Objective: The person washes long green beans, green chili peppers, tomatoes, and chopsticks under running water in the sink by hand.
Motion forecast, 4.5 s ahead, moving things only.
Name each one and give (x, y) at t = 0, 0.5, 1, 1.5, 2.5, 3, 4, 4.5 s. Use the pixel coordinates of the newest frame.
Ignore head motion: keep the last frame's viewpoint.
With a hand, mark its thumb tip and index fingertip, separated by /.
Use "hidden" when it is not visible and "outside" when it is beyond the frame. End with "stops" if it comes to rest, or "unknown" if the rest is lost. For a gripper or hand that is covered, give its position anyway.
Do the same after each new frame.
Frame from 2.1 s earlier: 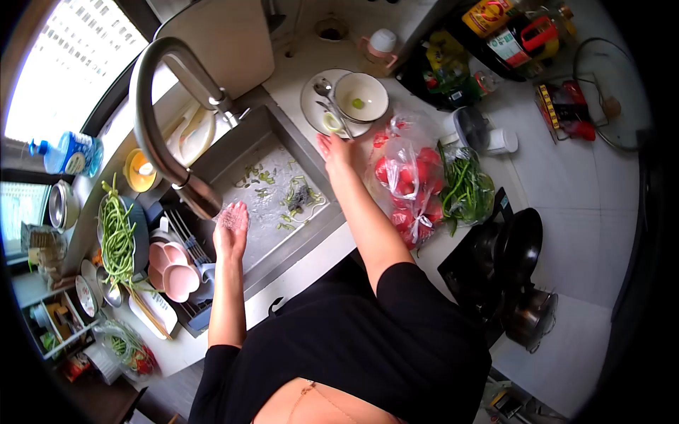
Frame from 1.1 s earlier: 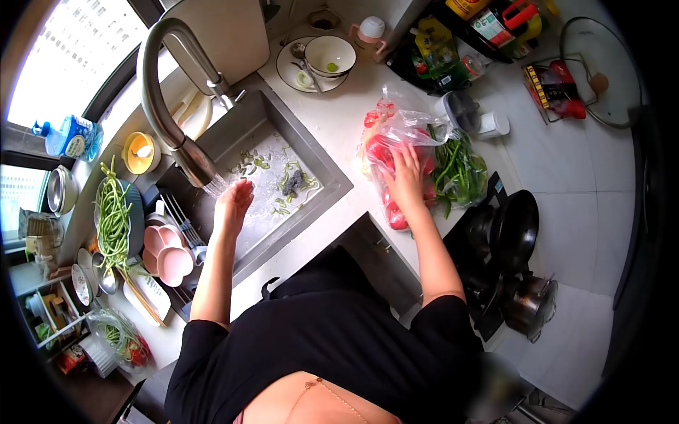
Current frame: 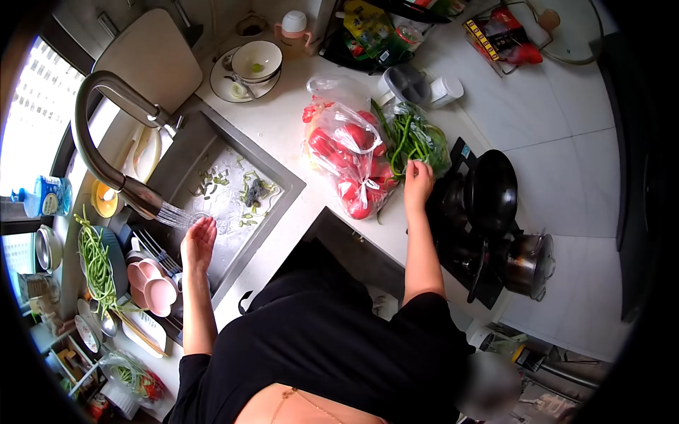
bunch of green chili peppers: hidden hidden (425, 89) (416, 111) (402, 145) (474, 189) (427, 214) (187, 226)
left hand: (197, 223)/(205, 218) (209, 218)/(217, 215) (199, 211)/(207, 207) (205, 218)/(213, 215) (199, 215)/(205, 212) (193, 222)/(199, 218) (196, 209)/(205, 203) (166, 213)/(182, 211)
right hand: (408, 163)/(413, 163) (420, 126)/(419, 127) (429, 78)/(429, 74) (382, 121)/(384, 118) (394, 149)/(405, 148) (480, 176)/(481, 177) (424, 206)/(423, 209) (174, 222)/(177, 225)

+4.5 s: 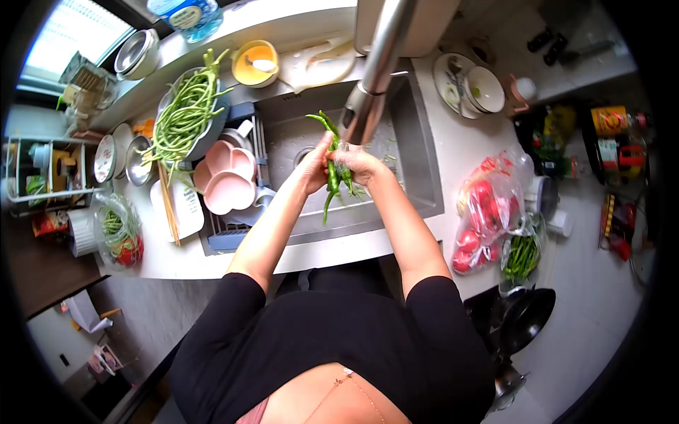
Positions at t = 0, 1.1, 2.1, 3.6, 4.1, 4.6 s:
bunch of green chili peppers: (335, 165) (306, 156) (317, 168) (327, 157) (334, 160) (333, 165)
left hand: (326, 136)/(341, 148) (313, 143)/(317, 144) (321, 158)/(329, 158) (328, 147)/(336, 144) (343, 148)/(348, 150) (300, 116)/(309, 123)
right hand: (327, 151)/(324, 155) (319, 180)/(321, 165) (339, 162)/(337, 159) (322, 162)/(334, 148) (335, 178)/(347, 147) (329, 184)/(334, 166)

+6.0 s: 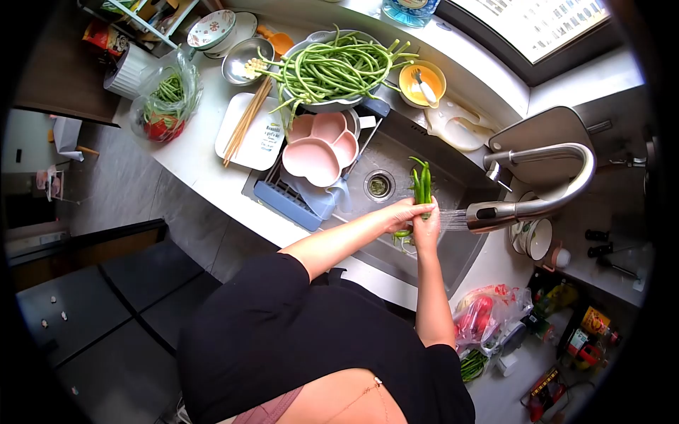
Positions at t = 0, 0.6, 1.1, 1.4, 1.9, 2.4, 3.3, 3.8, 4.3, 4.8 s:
bunch of green chili peppers: (421, 195) (429, 202) (414, 224) (414, 215) (418, 208) (420, 194) (421, 221) (407, 249) (416, 211) (375, 65)
left hand: (432, 206)/(432, 205) (438, 207)/(442, 210) (425, 218)/(424, 222) (420, 228)/(419, 227) (428, 214)/(426, 216) (430, 198)/(432, 203) (433, 224)/(432, 225) (414, 257)/(418, 259) (424, 222)/(424, 222) (355, 81)/(351, 68)
right hand: (413, 209)/(430, 196) (422, 230)/(435, 216) (428, 243)/(426, 238) (435, 237)/(437, 232) (476, 204)/(492, 199) (423, 210)/(424, 208) (482, 204)/(487, 201) (508, 183)/(507, 178) (518, 181)/(516, 177) (484, 213)/(487, 209)

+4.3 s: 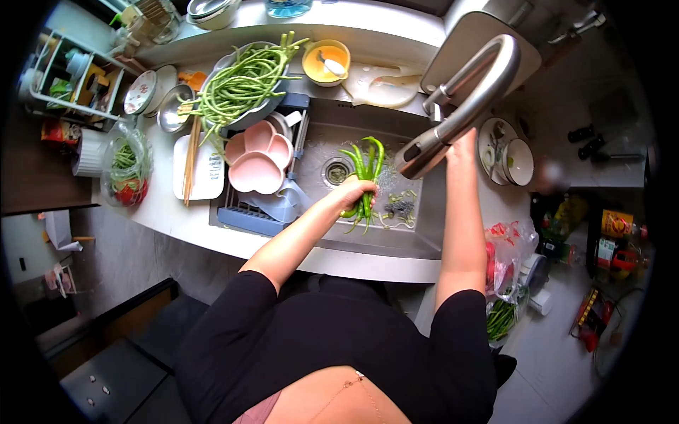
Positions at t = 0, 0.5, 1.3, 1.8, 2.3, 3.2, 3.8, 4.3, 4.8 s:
plastic bag of green chili peppers: (502, 318) (502, 318) (502, 318) (503, 316) (501, 314) (530, 325) (509, 317) stops
bunch of green chili peppers: (364, 182) (248, 67) (249, 75) stops
single dark green chili pepper: hidden hidden hidden hidden hidden (481, 253) (387, 223) (395, 231) (404, 239)
left hand: (375, 190)/(376, 190) (241, 89)/(235, 79) (227, 72)/(223, 53) (356, 159)/(363, 137) (369, 179)/(373, 158) (414, 219)/(420, 225) (374, 186)/(373, 193) (380, 191)/(379, 196) (392, 198)/(389, 204)
right hand: (456, 110)/(452, 106) (439, 157)/(445, 153) (455, 264)/(460, 259) (496, 328)/(501, 325) (511, 327)/(516, 327) (478, 269)/(480, 259) (508, 326)/(509, 324) (512, 330)/(510, 328) (512, 330)/(511, 333)

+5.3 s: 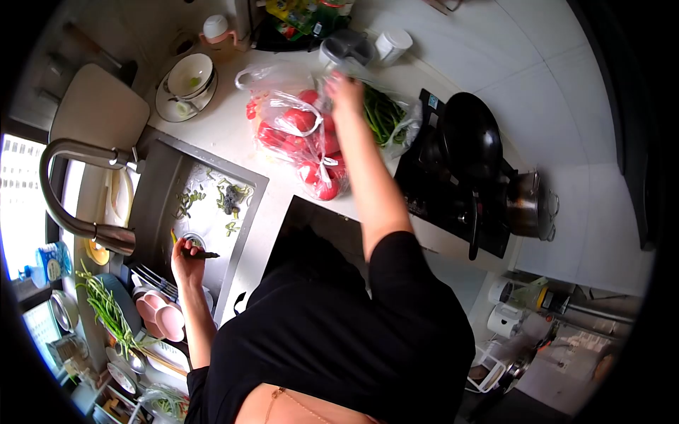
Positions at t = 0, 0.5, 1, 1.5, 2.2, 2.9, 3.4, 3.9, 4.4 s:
plastic bag of green chili peppers: (382, 112) (367, 103) (375, 112) stops
single dark green chili pepper: (195, 253) (191, 253) (189, 250) (191, 253) (193, 257) (191, 250) (157, 270) (172, 269) (178, 256)
small bunch of green chili peppers: hidden hidden hidden (395, 109) (383, 112) (373, 123) (187, 243) (176, 247) (179, 239)
right hand: (343, 71)/(337, 73) (369, 101)/(373, 98) (392, 133)/(397, 135) (393, 116)/(401, 119) (381, 123)/(387, 115) (367, 134)/(367, 141) (178, 248)/(184, 246) (180, 262)/(170, 243) (123, 169)/(116, 157)

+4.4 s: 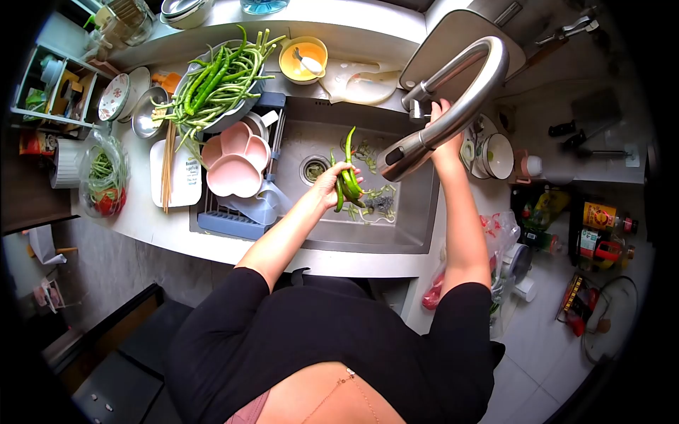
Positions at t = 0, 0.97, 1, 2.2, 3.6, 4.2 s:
plastic bag of tomatoes: (491, 249) (491, 249) (491, 249) (491, 249) (481, 275) (481, 276)
small bunch of green chili peppers: (350, 178) (352, 174) (355, 176) (351, 202) (251, 83) (251, 83)
left hand: (349, 164)/(352, 168) (346, 178)/(354, 180) (347, 177)/(355, 179) (356, 192)/(358, 194) (234, 79)/(230, 53) (451, 296)/(465, 296)
right hand: (432, 116)/(440, 102) (345, 192)/(349, 179) (344, 195)/(351, 179) (429, 125)/(433, 116) (495, 288)/(500, 288) (444, 305)/(458, 301)

